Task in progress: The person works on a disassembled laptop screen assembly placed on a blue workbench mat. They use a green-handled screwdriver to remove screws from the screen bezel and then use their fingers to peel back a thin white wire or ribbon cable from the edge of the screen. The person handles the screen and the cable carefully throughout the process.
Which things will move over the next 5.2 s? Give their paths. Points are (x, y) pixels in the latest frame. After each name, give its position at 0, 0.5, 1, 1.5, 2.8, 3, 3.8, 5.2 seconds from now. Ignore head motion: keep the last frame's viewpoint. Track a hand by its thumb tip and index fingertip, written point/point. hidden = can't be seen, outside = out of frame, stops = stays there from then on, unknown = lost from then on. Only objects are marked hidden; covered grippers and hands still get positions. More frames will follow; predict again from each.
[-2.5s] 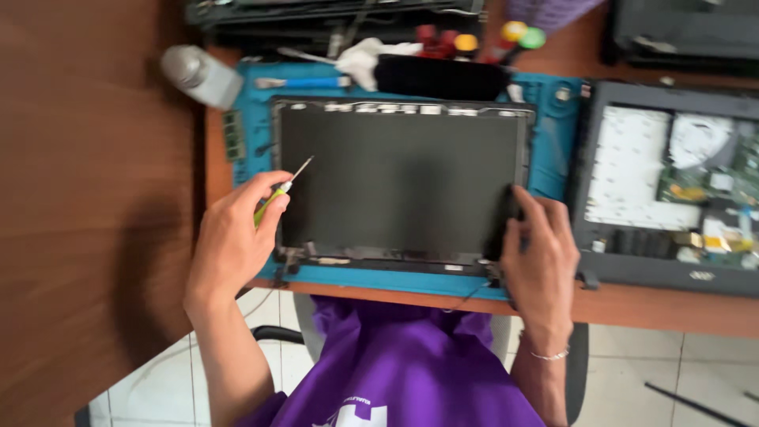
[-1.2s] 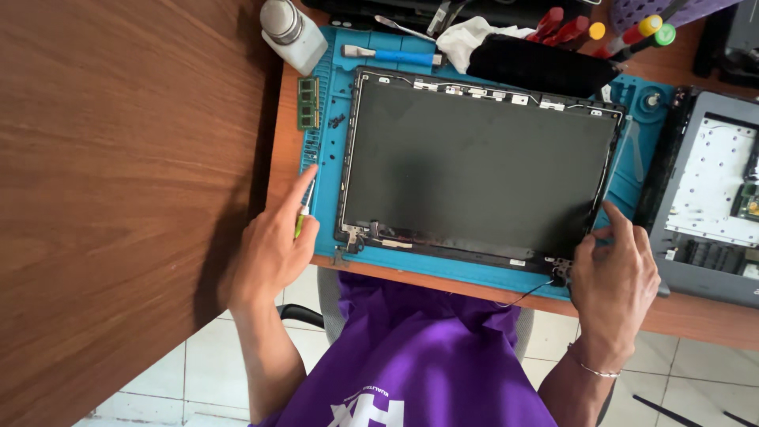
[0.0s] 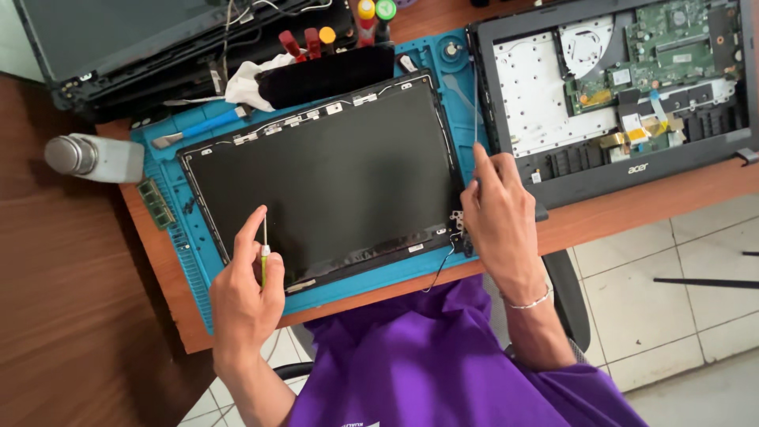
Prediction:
green-handled screwdriver: (264, 251) (264, 248) (305, 225) (369, 198) (182, 281) (197, 283) (189, 295) (325, 190)
metal hinge with long bracket: (476, 136) (489, 141) (580, 106) (589, 86) (573, 121) stops
left hand: (273, 253)/(260, 209) (272, 250)/(260, 206) (314, 228)/(307, 184) (379, 200)/(378, 158) (179, 265)/(181, 244) (196, 268)/(204, 253) (184, 278)/(181, 258) (325, 196)/(324, 162)
right hand: (473, 185)/(474, 146) (487, 192)/(480, 153) (570, 155)/(591, 119) (590, 143)/(611, 103) (432, 206)/(445, 158) (434, 205)/(445, 158) (433, 205)/(446, 160) (474, 244)/(474, 209)

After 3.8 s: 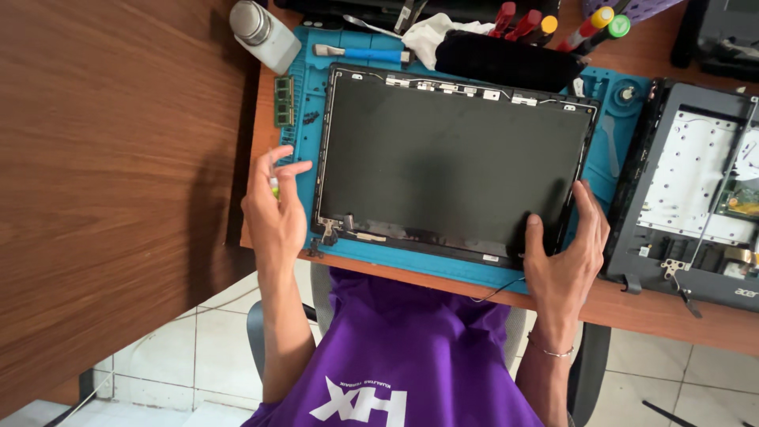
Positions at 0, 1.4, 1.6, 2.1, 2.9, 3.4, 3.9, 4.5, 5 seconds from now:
green-handled screwdriver: (274, 184) (444, 154) (471, 171) (338, 174) (325, 162) (316, 191) stops
thin white and black antenna wires: (518, 280) (518, 280) (518, 280) (518, 280) (512, 281) (514, 278) (516, 269) (526, 261) (525, 258)
left hand: (282, 167)/(286, 147) (451, 159)/(467, 127) (477, 176)/(489, 156) (348, 182)/(342, 169) (370, 185)/(374, 179) (519, 296)/(516, 278) (522, 272)/(519, 266) (542, 261)/(536, 262) (529, 255)/(525, 257)
right hand: (534, 220)/(577, 184) (556, 275)/(575, 243) (552, 278)/(560, 256) (533, 289)/(528, 270) (527, 286)/(539, 274) (527, 282)/(538, 279) (542, 283)/(550, 270) stops

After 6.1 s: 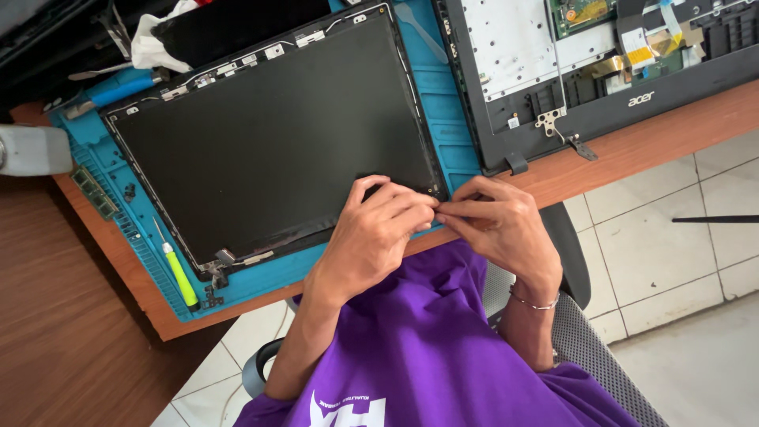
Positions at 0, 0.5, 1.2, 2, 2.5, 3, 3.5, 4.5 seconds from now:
left hand: (419, 220)/(427, 217) (424, 206)/(422, 207) (419, 188)/(416, 193) (418, 189)/(417, 193) (418, 199)/(417, 202) (423, 203)/(420, 207) (418, 190)/(414, 192) (419, 188)/(422, 185)

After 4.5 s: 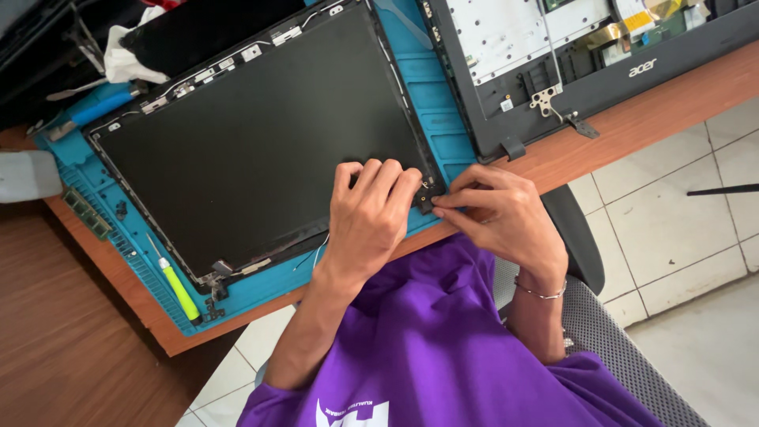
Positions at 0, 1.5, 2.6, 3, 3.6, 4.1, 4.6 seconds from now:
thin white and black antenna wires: (425, 186) (427, 186) (434, 184) (414, 192) (338, 160) (326, 173) (333, 177)
left hand: (409, 182)/(412, 178) (426, 184)/(414, 187) (425, 191)/(413, 202) (424, 184)/(403, 196) (418, 181)/(420, 177) (414, 180)/(412, 180) (427, 187)/(422, 187)

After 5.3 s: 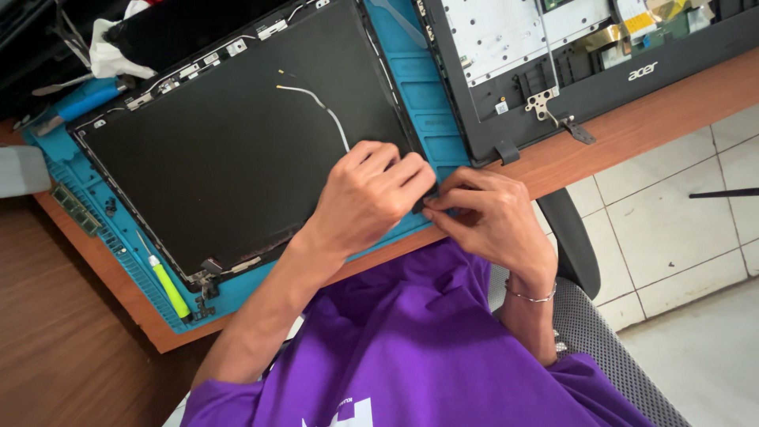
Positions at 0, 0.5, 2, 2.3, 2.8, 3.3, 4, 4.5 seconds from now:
thin white and black antenna wires: (340, 128) (321, 156) (322, 176) (325, 167) (312, 185) (320, 194) (427, 185) (427, 183)
left hand: (414, 182)/(413, 178) (391, 189)/(388, 192) (405, 174)/(404, 177) (408, 168)/(413, 161) (406, 201)/(411, 183) (413, 200)/(416, 199) (408, 198)/(411, 184) (403, 191)/(412, 172)

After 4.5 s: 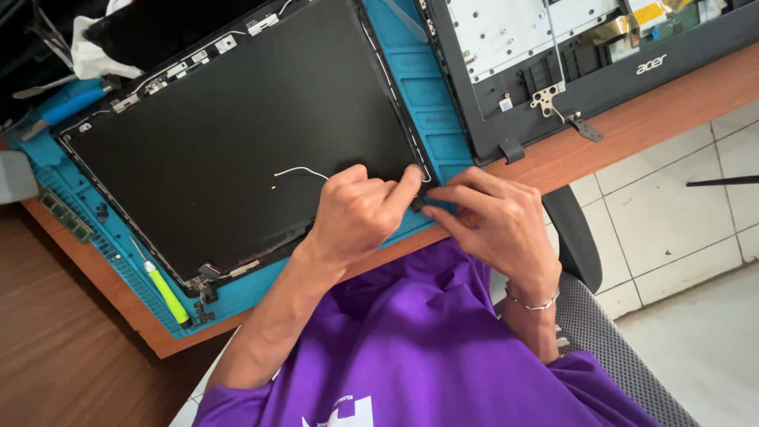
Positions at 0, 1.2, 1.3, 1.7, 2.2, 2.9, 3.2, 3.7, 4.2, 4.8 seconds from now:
thin white and black antenna wires: (427, 180) (412, 189) (413, 184) (422, 175) (419, 176) (418, 179) (411, 155) (413, 152) (408, 151) (408, 157)
left hand: (402, 189)/(412, 169) (397, 224)/(383, 217) (376, 201)/(366, 192) (379, 148)/(378, 121) (393, 123)/(399, 102) (390, 97)/(388, 84) (389, 68)/(381, 53) (383, 38)/(365, 21) (381, 33)/(368, 20) (366, 62)/(368, 18)
right hand: (425, 212)/(434, 195) (419, 165)/(405, 149) (421, 161)/(412, 144) (429, 157)/(419, 137) (426, 159)/(414, 144) (423, 163)/(417, 152) (423, 164)/(416, 155) (430, 163)/(417, 160) (431, 165)/(415, 162) (425, 177)/(415, 169)

